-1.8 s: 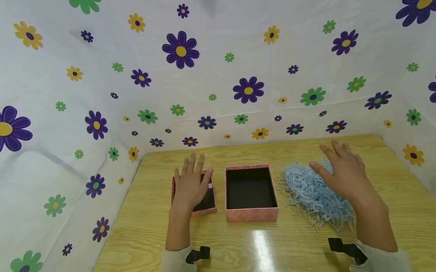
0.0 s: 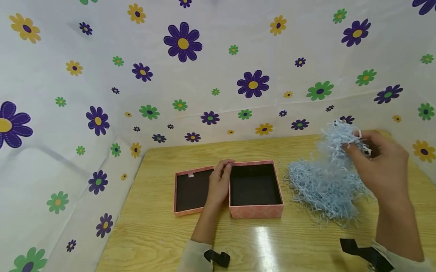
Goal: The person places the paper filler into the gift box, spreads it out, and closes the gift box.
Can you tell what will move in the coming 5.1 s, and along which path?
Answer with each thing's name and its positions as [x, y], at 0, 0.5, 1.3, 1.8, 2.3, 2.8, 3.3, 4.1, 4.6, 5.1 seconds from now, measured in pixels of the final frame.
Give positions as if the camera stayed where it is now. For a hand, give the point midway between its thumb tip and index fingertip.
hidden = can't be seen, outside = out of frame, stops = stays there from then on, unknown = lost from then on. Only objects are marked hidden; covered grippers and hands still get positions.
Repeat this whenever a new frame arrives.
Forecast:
clump of light blue shredded paper: [339, 145] [306, 142] [254, 160] [244, 172] [242, 179] [252, 186] stops
clump of light blue shredded paper: hidden hidden hidden hidden hidden hidden hidden [322, 164] [322, 157] [314, 146]
right hand: [345, 140] [311, 139] [260, 151] [246, 165] [244, 172] [279, 154] [316, 158] [328, 149] [333, 136] [330, 120]

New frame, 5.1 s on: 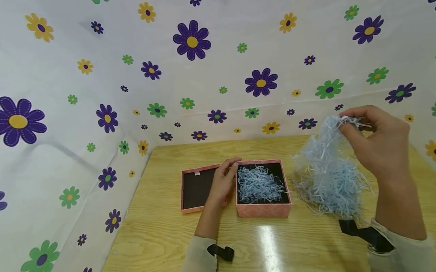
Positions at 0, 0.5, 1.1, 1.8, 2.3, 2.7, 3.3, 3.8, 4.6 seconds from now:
clump of light blue shredded paper: [324, 145] [312, 130] [267, 150] [257, 185] [251, 190] [248, 191] hidden hidden hidden
right hand: [340, 119] [324, 98] [270, 117] [256, 170] [249, 186] [244, 192] [256, 177] [293, 175] [300, 196]

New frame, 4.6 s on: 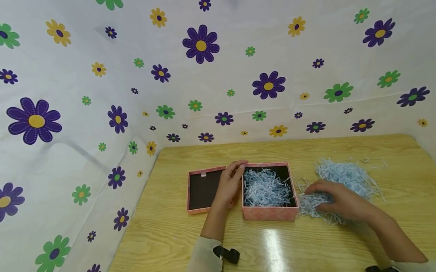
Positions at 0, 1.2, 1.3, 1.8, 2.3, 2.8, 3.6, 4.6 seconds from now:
clump of light blue shredded paper: [313, 204] [314, 164] [313, 160] [299, 144] [279, 136] [268, 140] [268, 184] [261, 188]
right hand: [307, 199] [320, 158] [321, 154] [310, 136] [288, 123] [273, 128] [276, 176] [260, 193]

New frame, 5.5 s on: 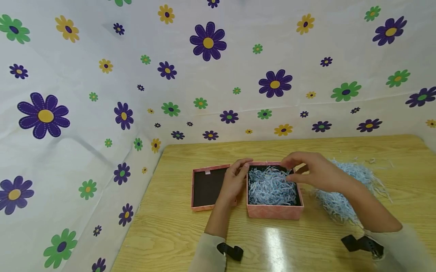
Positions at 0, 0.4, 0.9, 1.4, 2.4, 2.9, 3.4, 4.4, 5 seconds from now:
clump of light blue shredded paper: hidden hidden [339, 174] [341, 162] [361, 145] [359, 148] [365, 133] [308, 135] [269, 154]
right hand: [283, 171] [329, 159] [331, 168] [342, 153] [372, 129] [376, 120] [369, 121] [302, 121] [263, 143]

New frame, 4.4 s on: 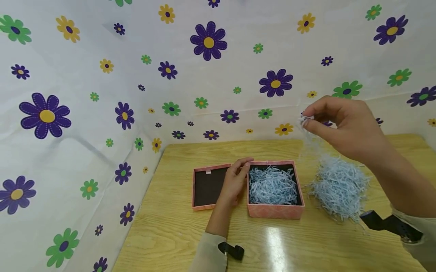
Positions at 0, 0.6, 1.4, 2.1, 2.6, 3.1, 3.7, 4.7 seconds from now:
clump of light blue shredded paper: [309, 134] [270, 154] [272, 174] hidden hidden hidden hidden hidden
clump of light blue shredded paper: hidden hidden hidden hidden hidden [335, 171] [341, 155] [298, 147]
right hand: [303, 121] [264, 143] [271, 166] [309, 158] [333, 162] [339, 165] [347, 144] [307, 136]

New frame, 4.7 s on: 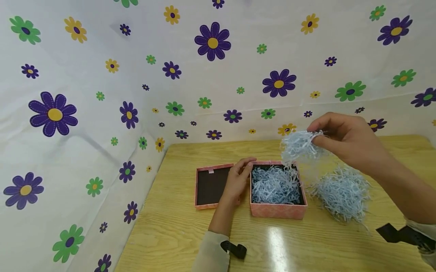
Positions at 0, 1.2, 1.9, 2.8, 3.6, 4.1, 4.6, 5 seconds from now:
clump of light blue shredded paper: [301, 147] [267, 179] [266, 182] [263, 186] hidden hidden hidden hidden
pile of light blue shredded paper: [342, 193] [342, 193] [342, 193] [342, 193] [342, 193] [342, 193] [342, 186] [348, 169]
right hand: [310, 136] [270, 171] [264, 181] [257, 186] [324, 161] [339, 174] [346, 166] [355, 149]

